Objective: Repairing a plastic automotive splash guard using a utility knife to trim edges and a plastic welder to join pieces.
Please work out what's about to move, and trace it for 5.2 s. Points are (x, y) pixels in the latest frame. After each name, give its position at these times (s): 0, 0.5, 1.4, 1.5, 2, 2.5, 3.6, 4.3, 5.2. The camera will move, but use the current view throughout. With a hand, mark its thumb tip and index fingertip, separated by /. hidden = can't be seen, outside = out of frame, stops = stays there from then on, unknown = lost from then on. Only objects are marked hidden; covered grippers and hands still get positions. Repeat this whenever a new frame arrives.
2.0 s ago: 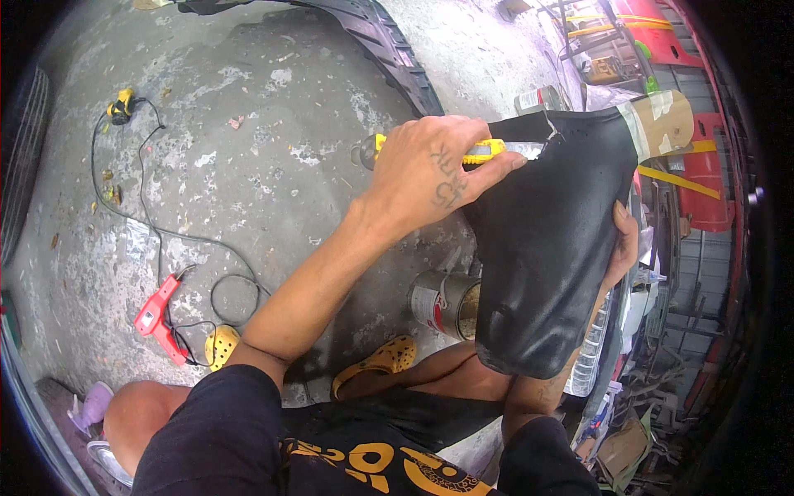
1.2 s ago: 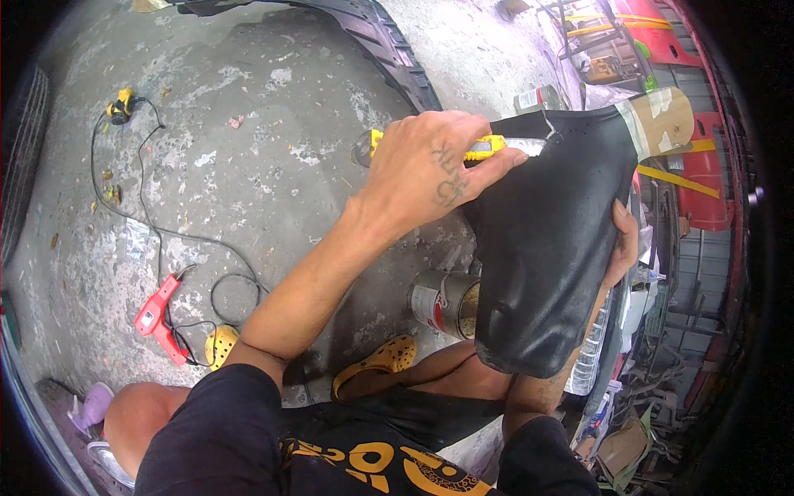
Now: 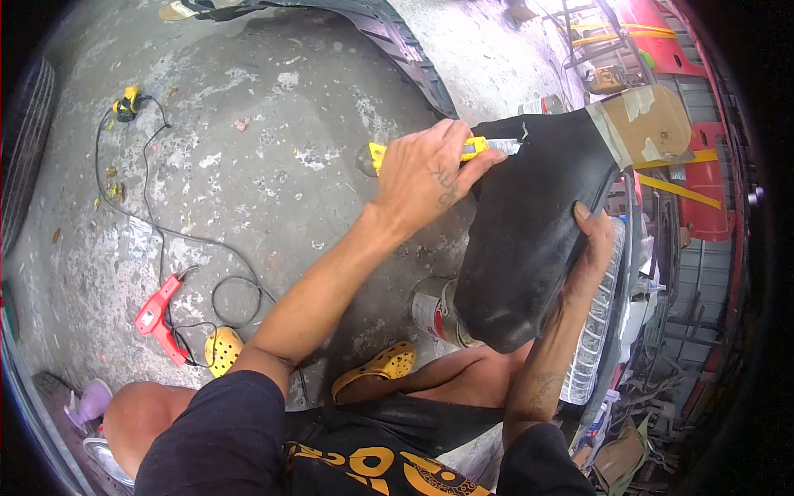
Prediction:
black plastic splash guard: (531, 223) (530, 224) (522, 228) (519, 229) (517, 221) (441, 234) (350, 245) (342, 243) (333, 241)
yellow utility knife: (469, 149) (459, 136) (480, 146) (482, 149) (470, 127) (376, 176) hidden (266, 191) (259, 262)
left hand: (499, 160)/(463, 144) (490, 150)/(456, 127) (507, 159)/(494, 143) (505, 158)/(492, 148) (493, 148)/(488, 150) (394, 162)/(399, 161) (282, 213)/(295, 204) (282, 210)/(293, 202) (244, 211)/(249, 208)
right hand: (583, 206)/(568, 188) (586, 209)/(571, 190) (574, 203)/(558, 189) (570, 204)/(556, 190) (561, 202)/(549, 187) (468, 213)/(452, 192) (304, 211)/(302, 200) (304, 222)/(299, 191) (305, 213)/(299, 185)

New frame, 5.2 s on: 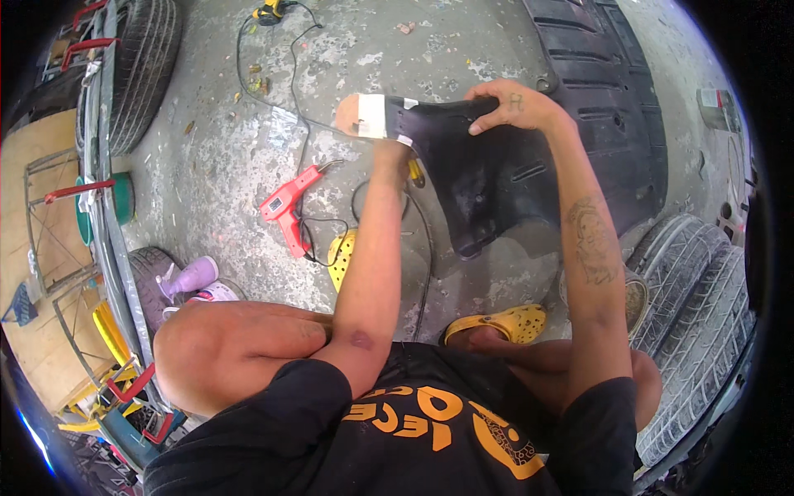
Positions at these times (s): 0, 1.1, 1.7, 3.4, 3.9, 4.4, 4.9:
black plastic splash guard: (502, 167) (509, 155) (520, 171) (511, 174) (510, 178) (509, 181) (503, 177)
yellow utility knife: (416, 171) hidden (456, 102) hidden hidden hidden hidden
left hand: (407, 114)/(413, 113) (458, 137)/(457, 126) (494, 187)/(502, 178) (459, 136)/(469, 131) (463, 142)/(471, 133) (465, 144)/(474, 134) (457, 142)/(466, 132)
right hand: (476, 125)/(472, 95) (484, 111)/(477, 95) (493, 130)/(485, 109) (490, 127)/(494, 130) (489, 123)/(495, 132) (499, 126)/(497, 133) (504, 119)/(502, 121)

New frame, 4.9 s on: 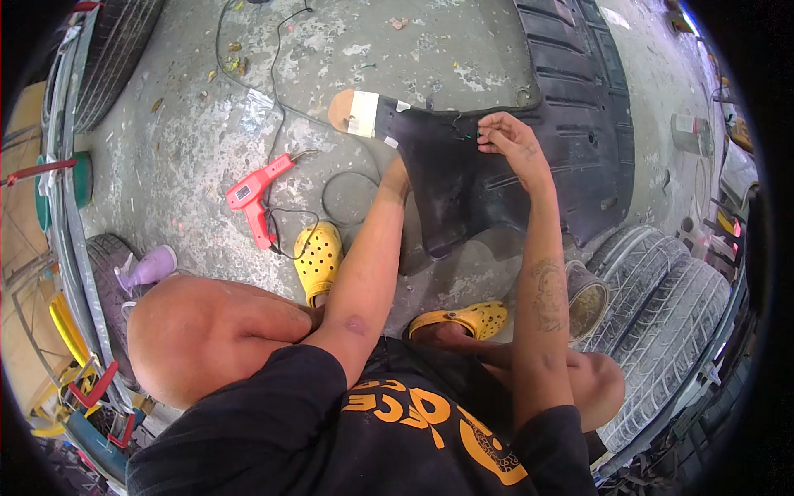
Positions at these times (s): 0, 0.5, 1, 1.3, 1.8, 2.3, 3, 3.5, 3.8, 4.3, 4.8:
black plastic splash guard: (478, 180) (482, 200) (634, 226) (652, 232) (657, 244) (654, 240) (644, 215) (641, 217) (639, 215) (631, 208) (629, 205)
yellow utility knife: hidden hidden (608, 138) (627, 133) (627, 191) (626, 185) (605, 150) (610, 176) (617, 163) (606, 151) (604, 143)
left hand: (435, 141)/(444, 132) (474, 120)/(483, 115) (639, 149)/(627, 151) (629, 146)/(620, 170) (647, 186)/(626, 180) (648, 186)/(620, 174) (630, 164)/(602, 143) (630, 175)/(609, 171) (629, 166)/(611, 166) (626, 153)/(598, 152) (626, 149)/(599, 146)
right hand: (486, 124)/(483, 126) (413, 166)/(450, 84) (685, 195)/(697, 175) (731, 208)/(709, 191) (734, 212)/(716, 190) (734, 208)/(713, 183) (725, 196)/(699, 175) (693, 181)/(688, 173) (693, 183)/(689, 173) (685, 179)/(679, 167) (684, 179)/(673, 163)

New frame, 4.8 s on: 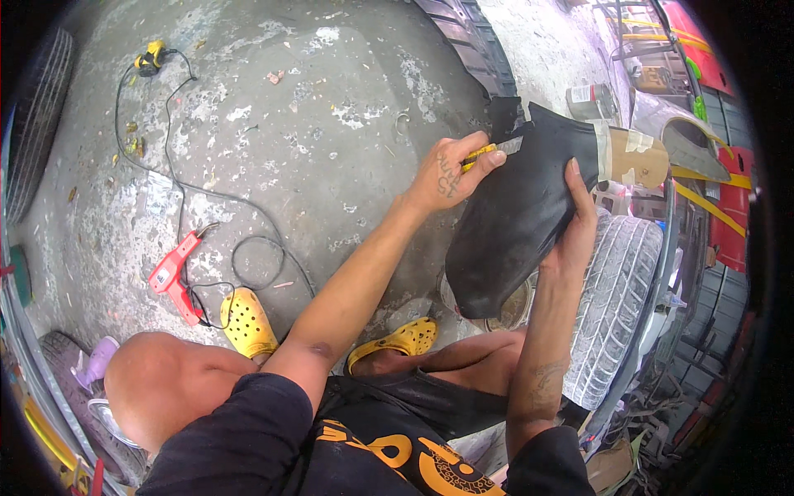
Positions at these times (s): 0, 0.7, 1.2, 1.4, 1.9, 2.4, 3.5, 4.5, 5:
black plastic splash guard: (516, 206) (518, 208) (523, 211) (510, 209) (503, 209) (508, 208) (523, 206) (511, 232) (525, 221)
yellow utility knife: (480, 155) (485, 150) (491, 152) (457, 153) (440, 122) (447, 119) (444, 142) (456, 157) (479, 144)
left hand: (503, 154)/(477, 158) (508, 155)/(485, 158) (511, 152)/(491, 162) (470, 147)/(458, 168) (493, 122)/(479, 113) (479, 115)/(480, 122) (483, 142)/(481, 144) (497, 148)/(489, 152) (496, 147)/(491, 158)
right hand: (571, 164)/(559, 151) (577, 170)/(555, 153) (581, 169)/(561, 154) (578, 160)/(556, 142) (572, 155)/(547, 139) (571, 159)/(551, 143) (545, 158)/(524, 150) (522, 194)/(523, 192) (549, 196)/(552, 183)

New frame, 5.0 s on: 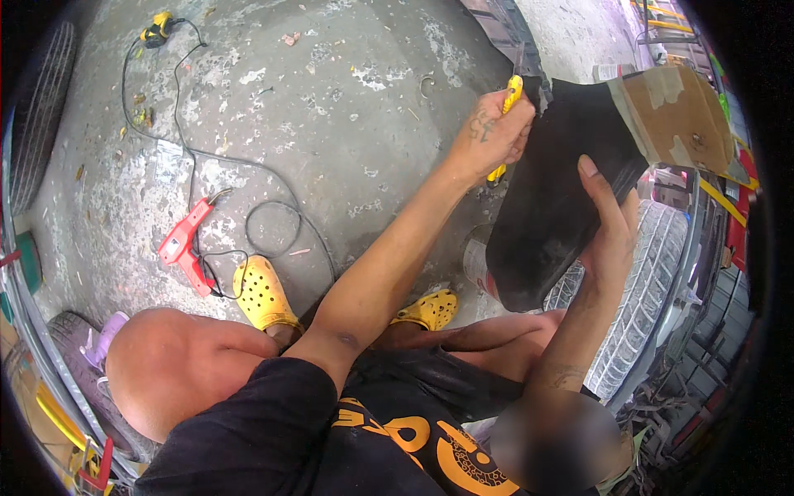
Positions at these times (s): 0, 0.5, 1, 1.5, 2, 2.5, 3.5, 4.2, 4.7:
black plastic splash guard: (556, 192) (556, 190) (501, 198) (446, 146) (374, 178) (386, 162) (368, 166) (397, 168) (397, 168)
yellow utility knife: (511, 105) (494, 131) (359, 114) (237, 19) (161, 101) hidden hidden (152, 274) (152, 274)
yellow extension cord socket: (156, 30) (156, 30) (156, 30) (156, 30) (156, 30) (156, 30) (205, 30) (212, 54) (216, 52)
black welder power plug: (172, 22) (172, 22) (172, 22) (172, 22) (172, 22) (172, 22) (172, 22) (223, 69) (226, 66)
left hand: (530, 110)/(524, 122) (506, 96)/(505, 116) (376, 76)/(377, 87) outside (152, 122)/(142, 113) (142, 235)/(126, 232) (208, 46)/(196, 30) (200, 65)/(215, 45) (203, 66)/(218, 45)
right hand: (587, 165)/(588, 152) (591, 166)/(591, 151) (513, 167)/(514, 150) (333, 178)/(346, 134) (329, 121)/(333, 114) (344, 111)/(349, 98) (335, 124)/(345, 118) (243, 74)/(254, 66) (233, 69)/(239, 74)

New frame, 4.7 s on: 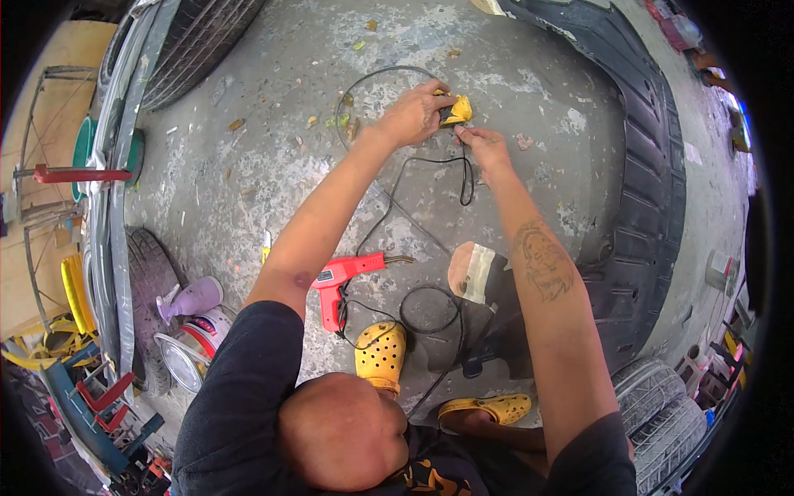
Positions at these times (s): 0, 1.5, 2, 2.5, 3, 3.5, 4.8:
yellow extension cord socket: (455, 109) hidden hidden (513, 166) stops
small clear bag of staples: (377, 198) (531, 185) (550, 192) (565, 212) (590, 214) (574, 211) (557, 216)
left hand: (432, 111)/(455, 98) (537, 210)/(520, 165) (545, 205)/(530, 188) (569, 231)/(553, 214) (594, 240)/(578, 218) (583, 234)/(565, 227) (562, 221)/(548, 216)
right hand: (454, 129)/(455, 136) (553, 216)/(524, 187) (564, 227)/(547, 203) (587, 218)/(570, 215) (599, 218)/(582, 199) (588, 219)/(577, 205) (574, 212)/(563, 208)

